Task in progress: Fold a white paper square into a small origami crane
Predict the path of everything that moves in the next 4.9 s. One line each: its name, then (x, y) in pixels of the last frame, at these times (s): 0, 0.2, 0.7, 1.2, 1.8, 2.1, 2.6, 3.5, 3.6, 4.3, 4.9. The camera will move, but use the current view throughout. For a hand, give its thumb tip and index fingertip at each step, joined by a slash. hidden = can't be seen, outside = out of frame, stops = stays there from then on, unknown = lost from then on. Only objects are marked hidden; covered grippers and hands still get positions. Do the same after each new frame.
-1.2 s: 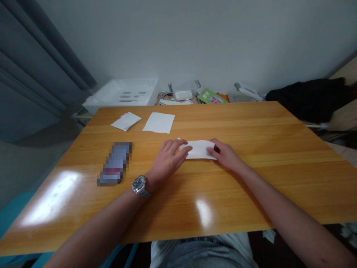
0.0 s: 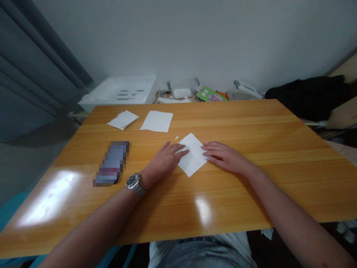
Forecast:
white paper square: (191, 154) (191, 154) (190, 153) (189, 153) (190, 151) (193, 152) (191, 152) (191, 159) (190, 159) (192, 156) (193, 171)
left hand: (179, 158)/(189, 152) (188, 171)/(189, 152) (186, 170)/(190, 155) (187, 169)/(190, 156) (189, 172)/(190, 160) (186, 159)/(189, 153) (184, 154)/(184, 144) (188, 162)/(184, 153) (188, 162)/(184, 154) (187, 155)/(183, 154) (188, 155)/(189, 149)
right hand: (208, 159)/(202, 157) (207, 165)/(199, 156) (206, 169)/(199, 156) (205, 168)/(198, 160) (207, 158)/(204, 160) (206, 154)/(204, 151) (204, 151)/(202, 143) (201, 156)/(200, 147) (201, 156)/(200, 147) (200, 146)/(202, 148) (198, 155)/(199, 152)

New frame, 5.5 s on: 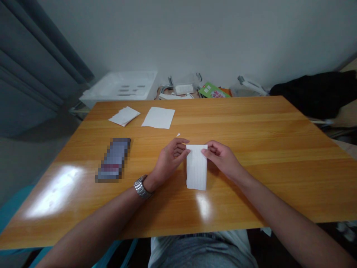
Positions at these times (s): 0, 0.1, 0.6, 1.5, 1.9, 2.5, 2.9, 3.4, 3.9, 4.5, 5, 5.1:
white paper square: (196, 167) (197, 167) (198, 169) (200, 172) (199, 171) (199, 169) (199, 168) (198, 176) (194, 165) (191, 155) (196, 153) (197, 152)
left hand: (190, 151)/(188, 144) (190, 151)/(190, 145) (190, 150)/(189, 150) (189, 152)/(190, 150) (190, 151)/(189, 152) (188, 149)/(188, 150) (187, 149)/(186, 150) (193, 153)/(192, 157) (185, 144)/(182, 149) (179, 140)/(177, 146) (190, 160)/(194, 148) (191, 163)/(195, 149)
right hand: (201, 151)/(203, 152) (201, 150)/(203, 152) (200, 152)/(203, 153) (202, 149)/(203, 154) (201, 150)/(201, 157) (199, 154)/(198, 161) (199, 155)/(199, 162) (195, 163)/(196, 170) (197, 160)/(198, 167) (205, 150)/(206, 158) (208, 146)/(207, 151) (208, 145)/(206, 147)

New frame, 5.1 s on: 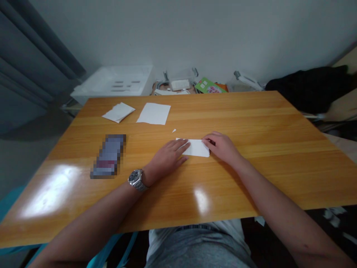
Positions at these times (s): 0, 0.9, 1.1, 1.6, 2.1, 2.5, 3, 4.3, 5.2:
left hand: (187, 158)/(191, 145) (188, 157)/(188, 143) (187, 157)/(188, 143) (183, 154)/(184, 143) (176, 144)/(177, 142) (190, 161)/(193, 146) (190, 161)/(194, 147) (185, 157)/(187, 150) (184, 150)/(184, 148)
right hand: (204, 140)/(202, 143) (193, 152)/(192, 139) (201, 151)/(200, 138) (206, 150)/(203, 136) unknown

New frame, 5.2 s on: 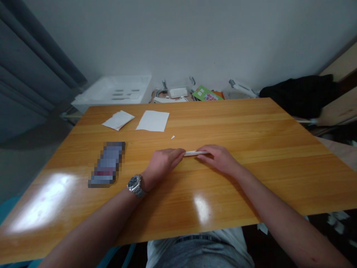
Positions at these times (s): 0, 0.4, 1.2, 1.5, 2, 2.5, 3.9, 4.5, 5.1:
white paper square: (192, 153) (191, 156) (192, 156) (192, 155) (195, 152) (195, 150) (193, 149) (191, 145) (188, 149)
left hand: (183, 156)/(183, 154) (183, 151)/(184, 145) (181, 150)/(183, 147) (182, 150)/(184, 147) (185, 155)/(189, 149) (191, 171)/(197, 161) (179, 166)/(185, 161) (184, 167)/(189, 159) (184, 162)/(185, 152)
right hand: (199, 157)/(198, 154) (198, 152)/(201, 148) (200, 149)/(202, 149) (200, 148)/(202, 147) (203, 145)/(204, 146) (204, 144)/(203, 141) (208, 149)/(208, 137) (200, 158)/(194, 150) (200, 160)/(193, 152)

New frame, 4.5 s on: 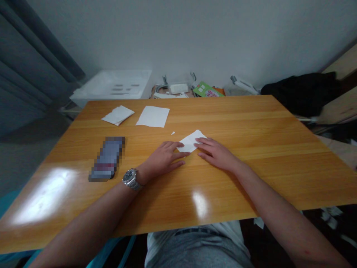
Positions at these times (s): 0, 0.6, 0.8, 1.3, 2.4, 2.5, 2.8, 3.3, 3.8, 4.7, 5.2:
white paper square: (191, 141) (188, 146) (187, 146) (187, 148) (187, 148) (187, 148) (186, 146) (191, 143) (190, 140) (192, 148) (188, 146)
left hand: (184, 163)/(189, 155) (184, 158)/(185, 148) (185, 158)/(186, 148) (185, 155)/(186, 150) (185, 154)/(185, 152) (186, 156)/(186, 151) (186, 154)/(186, 152) (184, 148)/(186, 146) (183, 143)/(181, 145) (188, 166)/(194, 155) (187, 159)/(192, 151)
right hand: (200, 154)/(194, 147) (199, 156)/(193, 148) (199, 158)/(193, 150) (197, 161)/(191, 153) (199, 158)/(193, 153) (199, 157)/(193, 152) (197, 159)/(194, 151) (198, 150)/(200, 141) (196, 148)/(200, 149) (202, 147)/(199, 144) (203, 156)/(197, 151)

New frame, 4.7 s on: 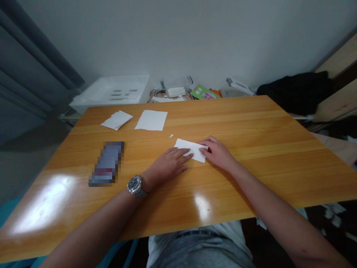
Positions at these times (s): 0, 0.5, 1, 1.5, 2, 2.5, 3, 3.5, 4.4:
left hand: (187, 168)/(193, 156) (186, 161)/(190, 153) (186, 158)/(186, 154) (187, 156)/(186, 156) (191, 171)/(195, 161) (191, 170)/(196, 159) (191, 170)/(195, 160) (190, 167)/(194, 161) (191, 174)/(197, 161)
right hand: (201, 148)/(197, 146) (201, 158)/(196, 153) (200, 155)/(198, 157) (200, 157)/(199, 155) (202, 149)/(201, 150) (198, 147)/(197, 148) stops

